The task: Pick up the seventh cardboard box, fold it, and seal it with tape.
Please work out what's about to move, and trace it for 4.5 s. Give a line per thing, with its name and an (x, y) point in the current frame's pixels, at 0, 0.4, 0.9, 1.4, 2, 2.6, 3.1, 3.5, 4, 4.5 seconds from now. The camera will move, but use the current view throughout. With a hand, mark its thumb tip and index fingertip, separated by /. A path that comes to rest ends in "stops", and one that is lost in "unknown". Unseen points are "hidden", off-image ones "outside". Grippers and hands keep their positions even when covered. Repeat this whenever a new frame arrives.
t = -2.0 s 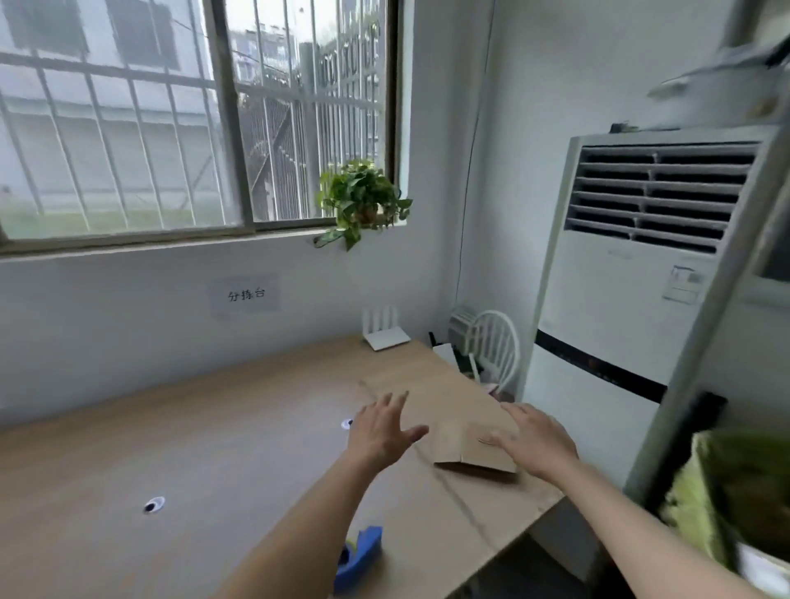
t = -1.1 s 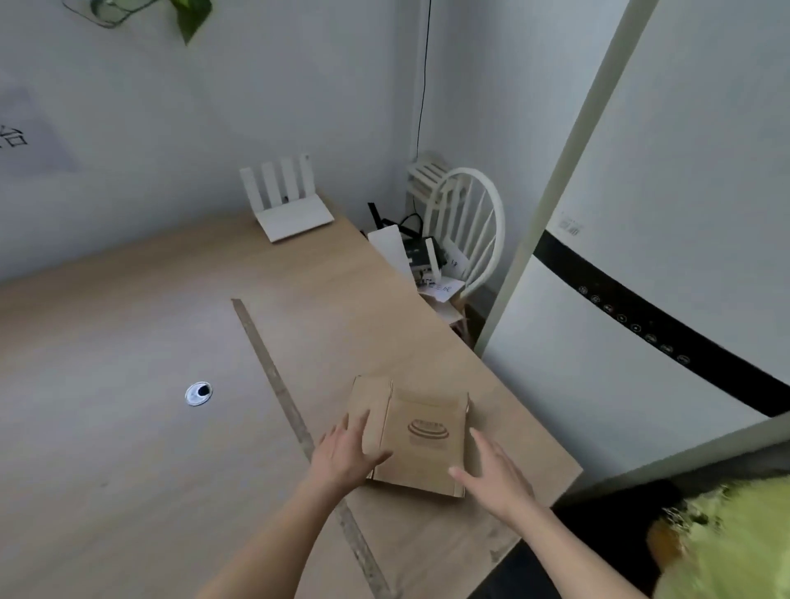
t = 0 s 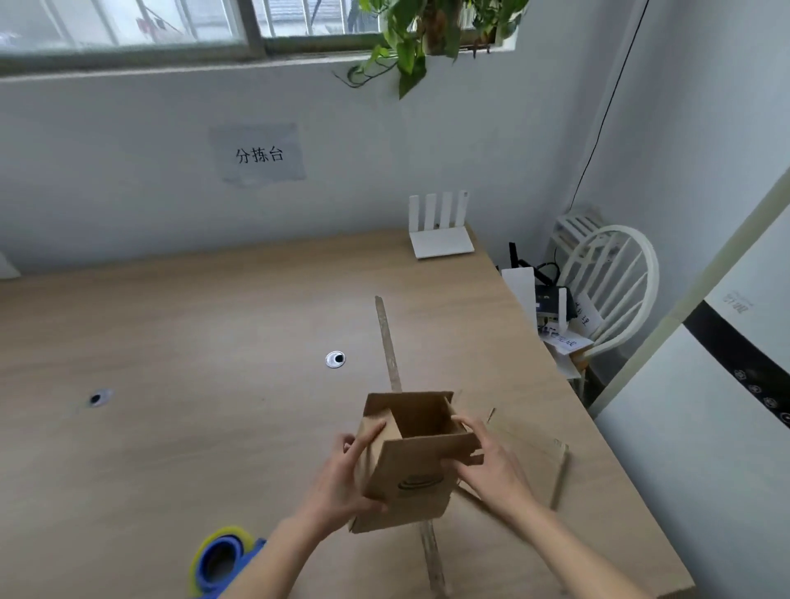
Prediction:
small cardboard box with printed logo: (410, 461) (321, 571) (296, 591) (283, 597) outside outside stops
blue tape dispenser with yellowish roll: (227, 563) (227, 563) (227, 563) (229, 565) (236, 560) (307, 545) (303, 549) (308, 546) (307, 550) (310, 544)
left hand: (389, 509)/(382, 423) outside/(323, 533) (306, 590)/(286, 524) (265, 564)/(254, 531) (227, 560)/(229, 530) (332, 530)/(320, 518) (327, 535)/(319, 515) (334, 533)/(315, 519) (326, 537)/(299, 530) (332, 533)/(298, 532)
right hand: (438, 463)/(451, 417) (371, 568)/(366, 544) (362, 560)/(369, 505) (355, 557)/(361, 517) (358, 553)/(362, 514) (372, 523)/(349, 527) (346, 531)/(334, 541) (359, 535)/(350, 535) (409, 524)/(401, 524) (412, 539)/(406, 538)

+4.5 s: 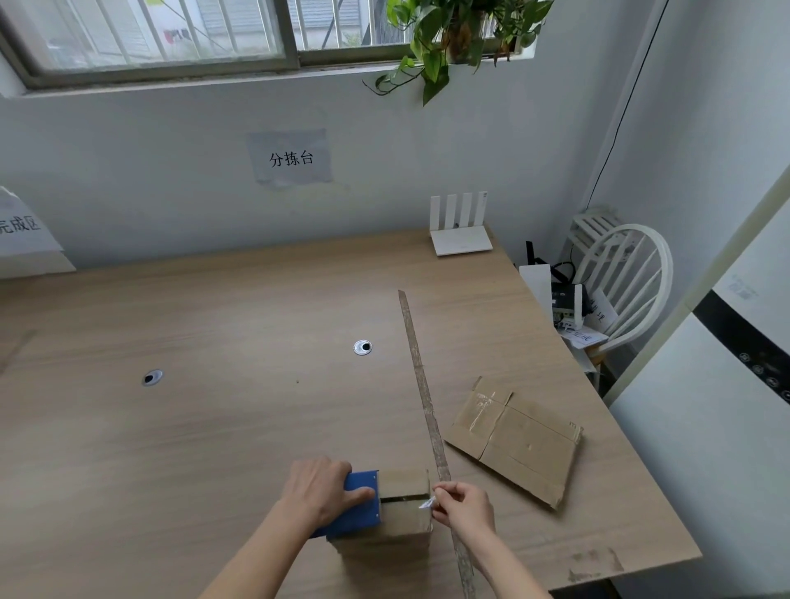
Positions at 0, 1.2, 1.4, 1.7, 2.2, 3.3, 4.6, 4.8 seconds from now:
small cardboard box with printed logo: (393, 510) (364, 510) (360, 514) (354, 514) (356, 518) (351, 525) (368, 537) (368, 537)
blue tape dispenser with yellowish roll: (348, 503) (293, 515) (264, 529) (286, 530) (268, 537) (257, 548) (248, 501) (272, 523)
left hand: (372, 485)/(341, 485) (318, 493)/(296, 489) (292, 509)/(275, 500) (305, 513)/(278, 519) (287, 531)/(282, 498) (307, 507)/(298, 481) (257, 518)/(264, 468) (281, 520)/(287, 473)
right hand: (440, 498)/(435, 497) (399, 499)/(409, 462) (401, 499)/(407, 463) (399, 498)/(407, 459) (396, 504)/(409, 474) (359, 580)/(367, 512) (288, 484)/(288, 480) (329, 485)/(327, 491)

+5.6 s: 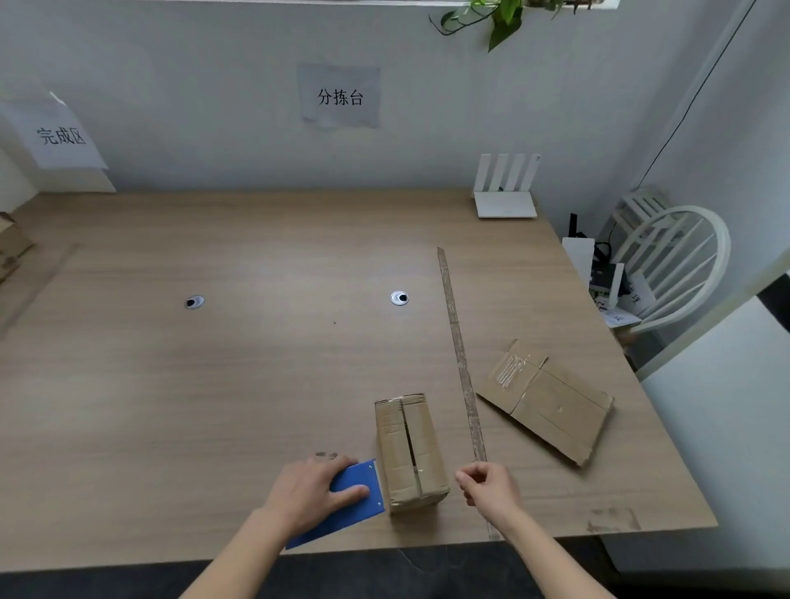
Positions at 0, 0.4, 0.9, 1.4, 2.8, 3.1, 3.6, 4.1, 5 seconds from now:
small cardboard box with printed logo: (411, 453) (408, 451) (398, 450) (401, 447) (422, 428) (417, 425) stops
blue tape dispenser with yellowish roll: (342, 500) (346, 498) (325, 504) (317, 508) (293, 472) (293, 472) (304, 475) (318, 452) (333, 460)
left hand: (367, 484)/(359, 458) (369, 482)/(361, 457) (346, 488)/(343, 456) (337, 493)/(337, 465) (378, 437)/(374, 405) (414, 457)/(404, 415) (338, 490)/(318, 442) (340, 469)/(339, 427) (365, 451)/(360, 418)
right hand: (456, 478)/(456, 477) (423, 455)/(446, 428) (381, 480)/(433, 431) (386, 480)/(438, 427) (440, 452)/(452, 417) (416, 446)/(428, 401) (422, 443)/(431, 407) (367, 444)/(353, 431) (437, 466)/(436, 467)

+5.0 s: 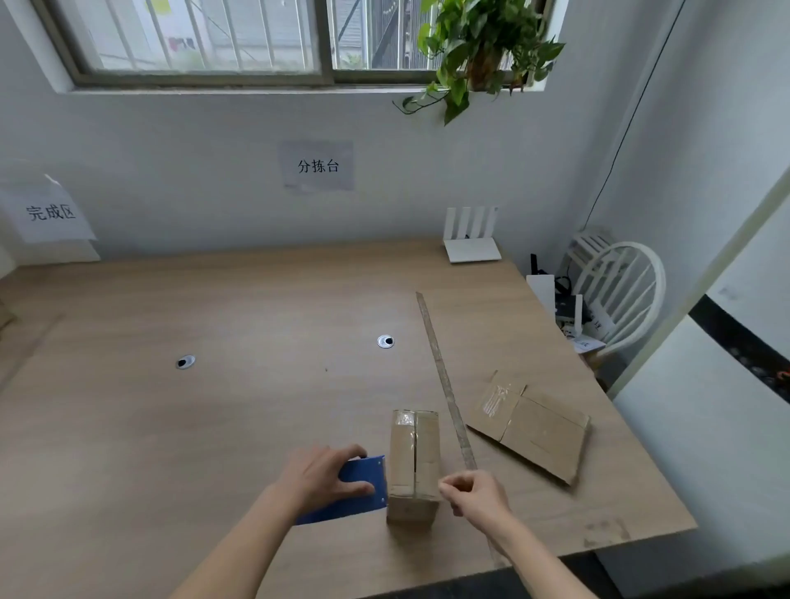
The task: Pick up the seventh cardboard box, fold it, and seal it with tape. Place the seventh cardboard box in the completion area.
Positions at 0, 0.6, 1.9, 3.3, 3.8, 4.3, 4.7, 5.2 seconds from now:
small cardboard box with printed logo: (413, 464) (413, 464) (409, 456) (408, 459) (364, 310) (102, 315) outside outside
blue tape dispenser with yellowish roll: (349, 488) (361, 472) (337, 489) (323, 502) stops
left hand: (373, 482)/(365, 454) (384, 471)/(377, 447) (361, 483)/(357, 460) (388, 450)/(376, 438) (327, 316)/(344, 326) (78, 326)/(7, 327) outside outside
right hand: (439, 492)/(438, 493) (443, 488)/(442, 488) (408, 474)/(437, 455) (418, 448)/(437, 433) (374, 300)/(387, 317) (130, 328)/(153, 243) outside outside

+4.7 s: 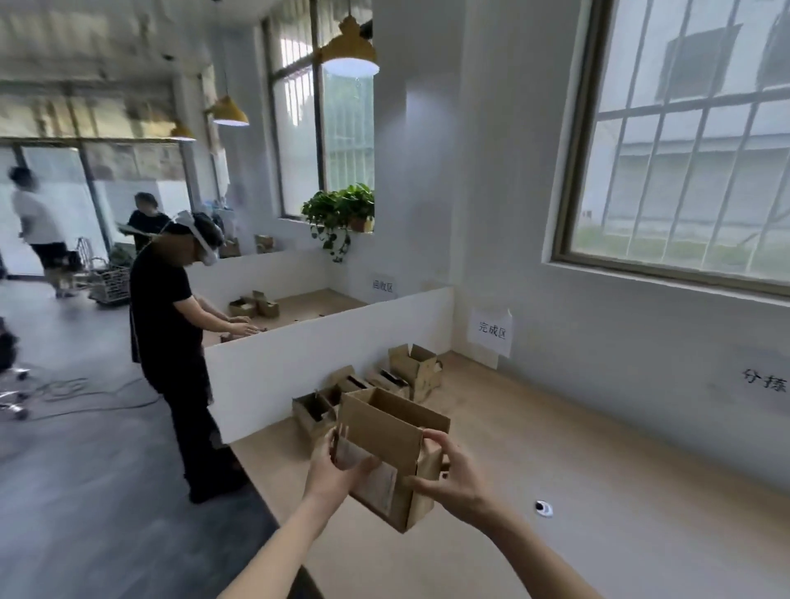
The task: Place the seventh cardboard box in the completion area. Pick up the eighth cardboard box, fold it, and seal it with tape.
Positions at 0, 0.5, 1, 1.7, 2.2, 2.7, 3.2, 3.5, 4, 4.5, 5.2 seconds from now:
small cardboard box with printed logo: (389, 455) (289, 435) (288, 438) (290, 433) (290, 433) hidden hidden hidden hidden hidden hidden
left hand: (382, 454)/(354, 428) (241, 445)/(220, 431) (248, 429)/(240, 418) (279, 427)/(279, 412) (333, 411)/(341, 384) (595, 531)/(602, 453) unknown
right hand: (402, 480)/(415, 434) (286, 455)/(305, 420) (286, 453)/(297, 432) (288, 449)/(302, 426) (344, 424)/(371, 400) (655, 595)/(733, 560) unknown

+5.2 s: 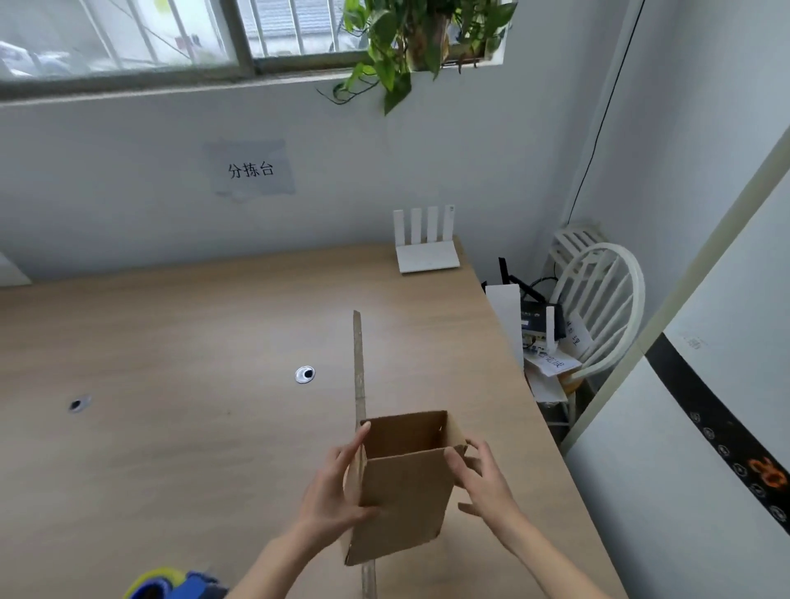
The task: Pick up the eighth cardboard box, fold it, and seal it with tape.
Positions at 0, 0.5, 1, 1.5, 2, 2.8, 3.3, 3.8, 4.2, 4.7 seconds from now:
small plain cardboard box: (402, 487) (352, 541) (362, 547) (370, 548) (358, 555) (307, 555) (309, 573) stops
blue tape dispenser with yellowish roll: (173, 587) (173, 587) (173, 587) (173, 587) (173, 587) outside (221, 558) (256, 550) (273, 543) (294, 539)
left hand: (382, 516)/(369, 427) (331, 594)/(304, 503) (337, 590)/(319, 515) (339, 559)/(329, 516) (329, 593)/(324, 526) outside/(181, 563) (241, 550)/(254, 503) (290, 535)/(293, 516) (309, 526)/(296, 512) (327, 527)/(299, 520)
right hand: (440, 450)/(460, 436) (375, 552)/(400, 490) (363, 557)/(384, 514) (401, 538)/(397, 486) (363, 561)/(376, 509) (312, 554)/(312, 519) (312, 561)/(309, 525) (310, 537)/(300, 521) (346, 524)/(342, 526) (370, 540)/(368, 541)

